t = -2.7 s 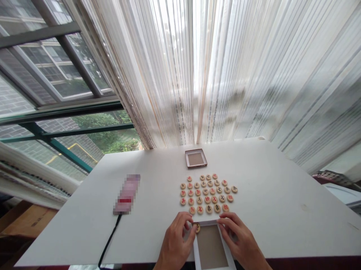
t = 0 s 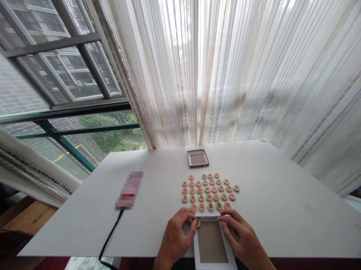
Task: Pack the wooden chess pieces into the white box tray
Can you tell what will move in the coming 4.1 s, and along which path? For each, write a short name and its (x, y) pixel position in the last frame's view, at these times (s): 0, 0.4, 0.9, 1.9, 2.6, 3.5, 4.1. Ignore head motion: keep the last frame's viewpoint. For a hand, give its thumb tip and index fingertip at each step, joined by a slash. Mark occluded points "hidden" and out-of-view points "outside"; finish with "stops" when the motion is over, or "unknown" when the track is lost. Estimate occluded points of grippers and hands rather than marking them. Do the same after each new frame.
left hand: (195, 220)/(197, 222) (196, 222)/(198, 223) (195, 224)/(198, 224) (194, 224)/(196, 216) (197, 231)/(201, 220) (197, 228)/(201, 219) (196, 227)/(200, 220)

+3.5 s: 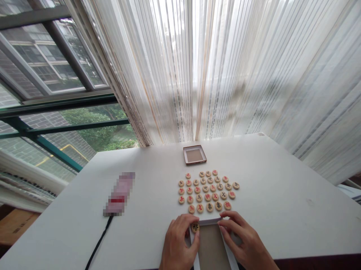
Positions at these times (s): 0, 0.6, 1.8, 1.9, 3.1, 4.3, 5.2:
left hand: (195, 232)/(199, 222) (194, 231)/(199, 224) (198, 234)/(202, 228) (197, 234)/(202, 228) (196, 232)/(202, 228) (192, 227)/(195, 225) (184, 206)/(187, 206)
right hand: (224, 229)/(219, 227) (226, 227)/(221, 225) (224, 227)/(220, 226) (224, 227)/(219, 226) (225, 228)/(220, 226) (205, 170)/(202, 171) (223, 182)/(222, 184)

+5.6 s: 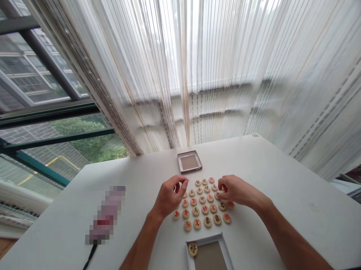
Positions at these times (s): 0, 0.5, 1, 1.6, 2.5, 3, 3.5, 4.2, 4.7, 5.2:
wooden chess piece with black advisor character: (218, 196) (218, 196) (218, 195) (203, 195) (207, 237) (202, 238) (204, 247) (201, 251) (201, 248) (199, 249)
left hand: (187, 182)/(188, 183) (193, 195)/(195, 194) (194, 196)/(196, 196) (204, 198)/(201, 197) (186, 243)/(188, 238) (191, 251)/(195, 245) (193, 257)/(199, 252) (190, 256)/(197, 246) (193, 255)/(195, 249) (193, 254)/(198, 246)
right hand: (220, 196)/(223, 195) (219, 196)/(223, 197) (220, 195)/(225, 198) (207, 200)/(204, 198) (210, 239)/(207, 241) (203, 240)/(200, 232) (206, 248)/(200, 249) (206, 249)/(200, 253) (208, 247)/(200, 247) (206, 251)/(195, 247)

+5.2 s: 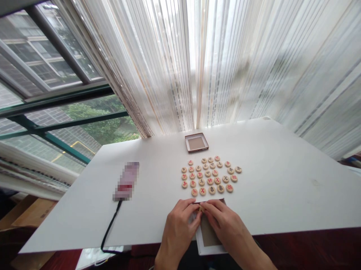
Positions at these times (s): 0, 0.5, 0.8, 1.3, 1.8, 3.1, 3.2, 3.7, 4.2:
right hand: (208, 211)/(200, 207) (209, 208)/(205, 212) (210, 211)/(202, 212) (207, 208)/(204, 212) (207, 209)/(204, 210) (212, 209)/(209, 210) (213, 208)/(210, 209) (210, 208)/(207, 209) (210, 207)/(205, 208)

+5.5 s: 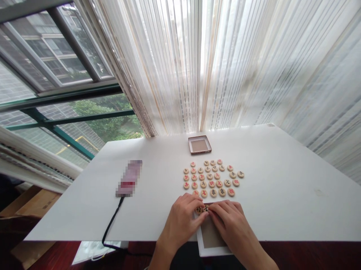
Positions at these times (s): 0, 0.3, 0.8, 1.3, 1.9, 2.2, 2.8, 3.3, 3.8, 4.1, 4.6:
wooden chess piece with black elephant character: (213, 194) (213, 194) (213, 194) (213, 194) (213, 194) (213, 193) (217, 191) (224, 196) (229, 196) (229, 195) (228, 193)
left hand: (206, 213)/(207, 209) (197, 207)/(201, 205) (207, 215)/(212, 212) (202, 208)/(204, 207) (196, 208)/(201, 206) stops
right hand: (212, 209)/(208, 211) (221, 207)/(216, 205) (230, 208)/(226, 211) (228, 210)/(223, 208) (216, 192)/(216, 198) (215, 192)/(216, 197) (214, 191)/(214, 193) (224, 201)/(221, 192) (231, 199)/(224, 187) (231, 198)/(225, 186) (233, 196)/(226, 185)

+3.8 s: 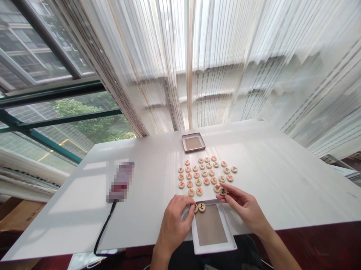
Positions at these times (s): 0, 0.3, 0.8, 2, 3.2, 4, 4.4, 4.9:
wooden chess piece with black elephant character: (223, 192) (222, 191) (222, 189) (223, 192) (208, 207) stops
right hand: (225, 195)/(218, 183) (225, 194)/(219, 182) (227, 192)/(220, 180) (223, 196)/(220, 186) (212, 207)/(210, 208) (215, 208)/(211, 208) (212, 208)/(208, 207) (229, 195)/(221, 188)

